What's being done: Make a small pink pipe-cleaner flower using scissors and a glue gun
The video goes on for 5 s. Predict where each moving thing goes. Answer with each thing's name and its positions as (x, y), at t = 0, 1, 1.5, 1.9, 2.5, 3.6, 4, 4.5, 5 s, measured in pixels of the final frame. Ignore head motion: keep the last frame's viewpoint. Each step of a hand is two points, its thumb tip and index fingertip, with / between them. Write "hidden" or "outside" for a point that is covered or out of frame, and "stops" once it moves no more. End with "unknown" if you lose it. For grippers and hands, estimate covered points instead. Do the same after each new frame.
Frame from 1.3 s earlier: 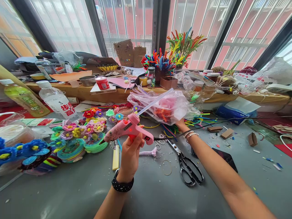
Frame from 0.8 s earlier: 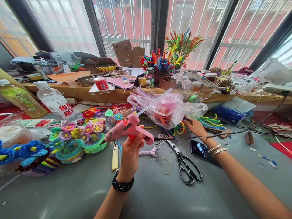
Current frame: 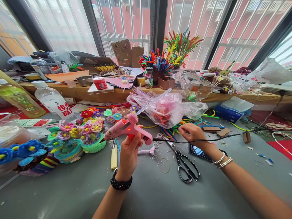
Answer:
pink hot glue gun: (129, 126) (137, 129) (143, 130) (149, 130) (192, 139) (186, 140) (194, 146) (192, 149) (191, 149)
black smartphone: (203, 152) (203, 152) (207, 150) (213, 144) (217, 149) stops
pale pink pipe-cleaner flower: (151, 151) (151, 151) (151, 151) (151, 151) (151, 151) (143, 138) (151, 146) (154, 149) (154, 149)
left hand: (129, 135)/(131, 129) (138, 137)/(139, 134) (143, 140)/(145, 134) (149, 143)/(150, 136) (155, 166)/(158, 155) (134, 145)/(131, 151) (140, 153)/(139, 157) (142, 155)/(141, 158) (142, 155)/(141, 158)
right hand: (170, 131)/(167, 131) (175, 143)/(171, 130) (196, 154)/(200, 138) (196, 146)/(205, 137) (182, 146)/(173, 148) (167, 159)/(173, 150) (172, 158)/(180, 157) (175, 160)/(182, 166) (174, 160)/(181, 167)

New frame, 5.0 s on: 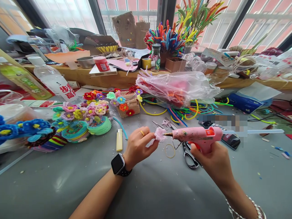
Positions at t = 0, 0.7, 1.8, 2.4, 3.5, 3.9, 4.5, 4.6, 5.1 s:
pink hot glue gun: (202, 136) (194, 128) (201, 130) (197, 131) (199, 131) (205, 131) (198, 132) (198, 132) (203, 130)
right hand: (181, 147)/(189, 154) (202, 129)/(181, 131) (183, 144)/(189, 137) (182, 142)/(188, 143) (186, 143)/(191, 147) (184, 142)/(193, 146) (183, 144)/(188, 150) (183, 144)/(188, 149) (184, 141)/(192, 138)

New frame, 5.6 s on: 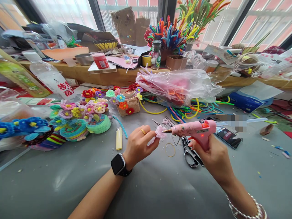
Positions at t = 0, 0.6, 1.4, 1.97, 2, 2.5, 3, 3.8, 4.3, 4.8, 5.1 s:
pink hot glue gun: (198, 130) (209, 125) (218, 133) (237, 130) (231, 133) (210, 133) (215, 137) stops
pale pink pipe-cleaner flower: (160, 133) (157, 128) (196, 156) (185, 154) (182, 152) (180, 146) (176, 143) (132, 133) stops
large black-handled scissors: (188, 150) (188, 150) (188, 150) (188, 150) (188, 150) (188, 150) (192, 143) (181, 143) (182, 149) (151, 139) (146, 130)
left hand: (148, 138)/(146, 141) (145, 135)/(143, 140) (180, 159)/(174, 157) (169, 157)/(165, 156) (168, 156)/(163, 156) (163, 150)/(160, 151) (160, 147)/(156, 149) (123, 137)/(120, 140) (160, 160)/(156, 171) (134, 155)/(131, 168) (127, 144)/(127, 151)
right hand: (184, 143)/(186, 143) (187, 136)/(190, 136) (197, 139)/(201, 144) (215, 139)/(220, 140) (210, 140)/(215, 141) (192, 136)/(200, 138) (187, 160)/(188, 157) (169, 158)/(171, 165) (176, 166)/(175, 175) (146, 156)/(144, 159) (141, 143)/(141, 146)

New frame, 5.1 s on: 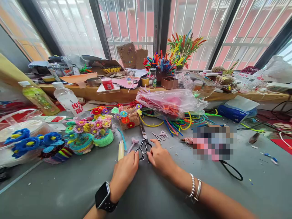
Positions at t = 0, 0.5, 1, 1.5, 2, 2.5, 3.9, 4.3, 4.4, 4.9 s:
pink hot glue gun: (202, 145) (202, 145) (201, 145) (201, 147) (204, 152) stops
pale pink pipe-cleaner flower: (133, 143) (133, 143) (133, 143) (133, 143) (133, 143) (135, 144) (128, 135) (152, 146) (149, 147) (148, 126)
small silver scissors: (157, 137) (157, 137) (157, 137) (157, 137) (157, 137) (157, 137) (157, 137) (160, 138) (161, 138) (170, 142)
left hand: (128, 155)/(128, 163) (137, 154)/(135, 158) (201, 167)/(205, 154) (201, 166)/(201, 155) (165, 165)/(165, 167) (120, 151)/(118, 152) (122, 142)/(119, 149) (142, 156)/(141, 161) (138, 156)/(137, 162) (142, 135)/(144, 142)
right hand: (140, 154)/(141, 157) (224, 152)/(225, 158) (213, 165)/(219, 169) (236, 171)/(244, 180) (230, 161)/(236, 165) (198, 156)/(202, 157) unknown

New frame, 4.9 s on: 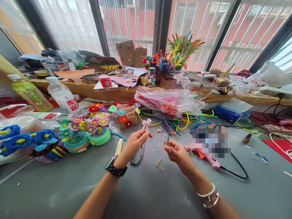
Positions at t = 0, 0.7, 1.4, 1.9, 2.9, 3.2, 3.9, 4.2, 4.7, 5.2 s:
pale pink pipe-cleaner flower: (146, 125) (154, 127) (145, 122) (147, 124) (142, 125) (141, 124) (147, 125) (145, 124) (145, 124) (142, 124)
small silver scissors: (168, 142) (166, 147) (164, 158) (158, 168) (158, 162) (159, 163) (158, 166) (158, 166) (158, 166) (159, 164)
left hand: (140, 134)/(141, 141) (152, 138)/(152, 143) (144, 133)/(143, 142) (146, 135)/(146, 143) (143, 133)/(145, 137) (141, 131)/(143, 138) (148, 136)/(148, 145) (147, 135)/(147, 143) (147, 135)/(148, 143) (145, 133)/(146, 140)
right hand: (154, 148)/(155, 150) (150, 151)/(152, 156) (155, 167)/(151, 176) (152, 184)/(142, 185) (148, 171)/(150, 184) (146, 172)/(153, 185) (153, 183)/(144, 187) (148, 178)/(149, 191) (151, 177)/(146, 190) (148, 172)/(151, 188)

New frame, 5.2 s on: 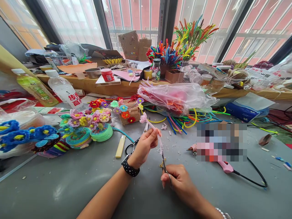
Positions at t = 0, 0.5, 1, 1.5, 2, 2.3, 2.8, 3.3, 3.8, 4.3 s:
pale pink pipe-cleaner flower: (146, 121) (148, 121) (149, 121) (147, 121) (154, 123) (147, 125) (150, 126) (147, 125) (144, 125) (148, 126)
small silver scissors: (164, 165) (165, 164) (166, 164) (169, 164) (182, 154) (176, 153) (167, 168) (167, 166) (168, 167) (169, 169)
left hand: (149, 131)/(150, 139) (150, 132)/(151, 141) (150, 133)/(152, 142) (149, 131)/(150, 140) (154, 136)/(158, 143) (146, 129)/(149, 137) (148, 130)/(149, 141) (147, 130)/(151, 136) (145, 129)/(147, 136) (149, 131)/(150, 139)
right hand: (152, 175)/(155, 190) (160, 181)/(152, 187) (156, 177)/(158, 189) (160, 179)/(160, 186) (158, 159)/(162, 167) (159, 162)/(159, 174) (161, 188)/(155, 193) (151, 181)/(164, 190) (153, 177)/(161, 189) (158, 180)/(163, 187)

